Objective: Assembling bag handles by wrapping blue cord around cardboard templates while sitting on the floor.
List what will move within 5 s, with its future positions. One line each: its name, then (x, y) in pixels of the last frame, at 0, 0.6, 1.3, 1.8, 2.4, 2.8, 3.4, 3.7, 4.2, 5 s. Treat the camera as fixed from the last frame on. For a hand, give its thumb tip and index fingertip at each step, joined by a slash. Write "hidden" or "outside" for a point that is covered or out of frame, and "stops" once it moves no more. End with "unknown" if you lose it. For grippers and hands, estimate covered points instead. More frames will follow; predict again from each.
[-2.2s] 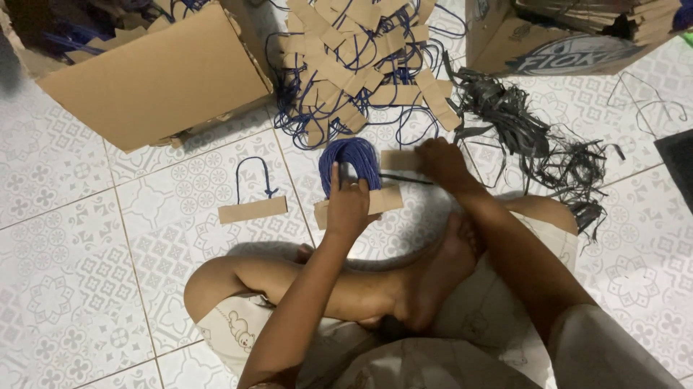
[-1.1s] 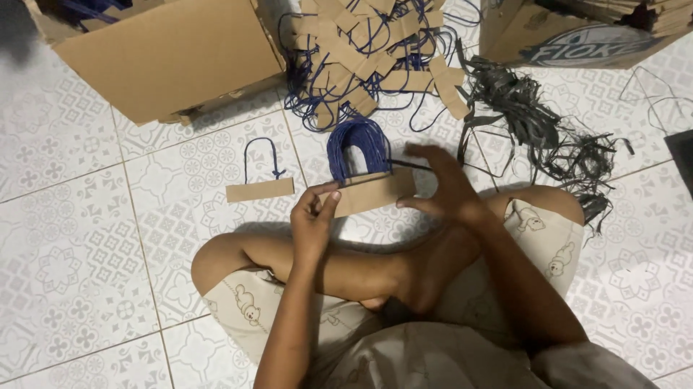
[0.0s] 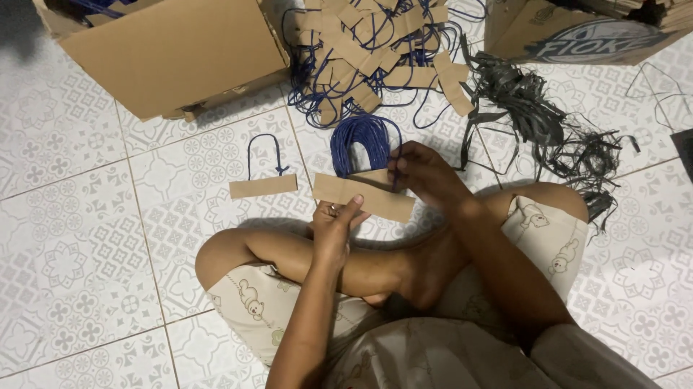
single cardboard handle strip: (363, 198) (365, 192) (357, 182) (369, 184) (367, 189) (372, 179) (369, 181) (369, 181) (375, 180) (394, 176)
left hand: (359, 197)/(351, 193) (361, 197)/(351, 193) (359, 185)/(346, 180) (368, 185)/(358, 181) (368, 187)/(356, 184) (337, 183)/(324, 176) (336, 184)/(329, 176) (340, 191)/(328, 169) (388, 195)/(369, 162) (419, 199)/(383, 146)
right hand: (399, 161)/(394, 154) (395, 136)/(391, 133) (395, 155)/(388, 149) (397, 141)/(392, 135) (402, 156)/(397, 130) (405, 186)/(399, 157) (393, 191)/(392, 164) (394, 192)/(390, 166) (392, 192)/(391, 166) (450, 159)/(450, 157)

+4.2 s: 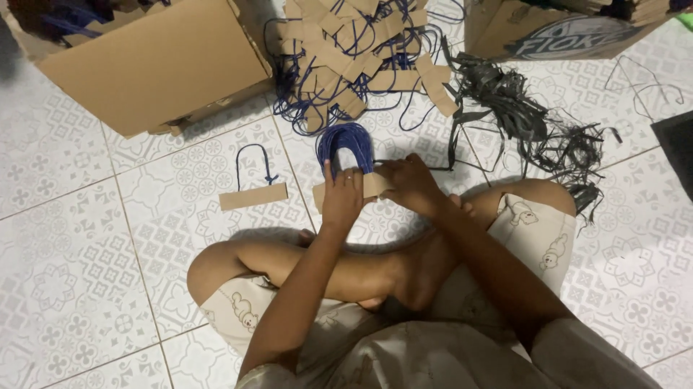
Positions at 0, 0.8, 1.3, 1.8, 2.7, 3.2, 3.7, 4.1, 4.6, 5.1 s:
black plastic tying strip: (437, 169) (408, 154) (410, 150) (350, 152) (371, 191) (360, 170) (347, 210) (348, 210) (361, 218) (364, 216)
left hand: (377, 200)/(356, 168) (405, 203)/(365, 153) (404, 153)/(410, 153) (281, 158)/(301, 152) (306, 174)/(251, 177) (361, 177)/(358, 162) (351, 180)/(349, 178) (346, 180)/(346, 180) (339, 182)/(344, 185) (333, 180)/(334, 183)
right hand: (379, 197)/(376, 172) (437, 160)/(437, 159) (411, 159)/(409, 156) (445, 134)/(446, 131) (413, 146)/(417, 154) (368, 168)/(367, 163) (356, 173)/(352, 172) (356, 175)/(351, 172) (354, 169)/(351, 180) (365, 160)/(364, 162)

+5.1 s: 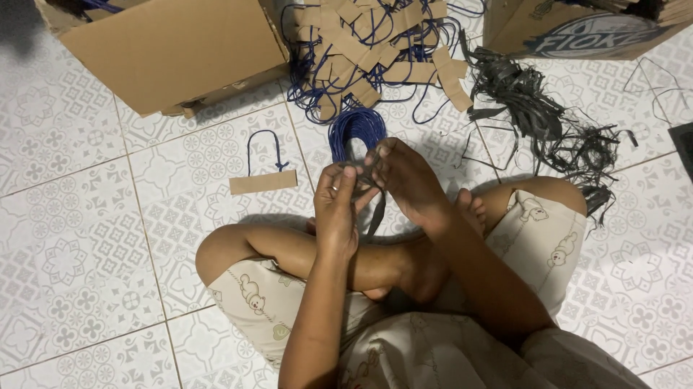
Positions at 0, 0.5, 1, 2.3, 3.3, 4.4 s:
black plastic tying strip: (379, 203) (380, 199) (380, 202) (402, 165) (374, 161) (376, 177)
black plastic strand: hidden hidden hidden (230, 189) (171, 231) (171, 231)
left hand: (348, 167)/(348, 171) (357, 173)/(354, 173) (363, 174)/(358, 171) (191, 176)/(188, 183) (368, 143)/(367, 133) (361, 148)/(360, 150)
right hand: (381, 148)/(379, 151) (378, 161)/(374, 155) (371, 173)/(368, 174) (507, 98)/(508, 98) (371, 148)/(374, 143) (377, 134)/(373, 144)

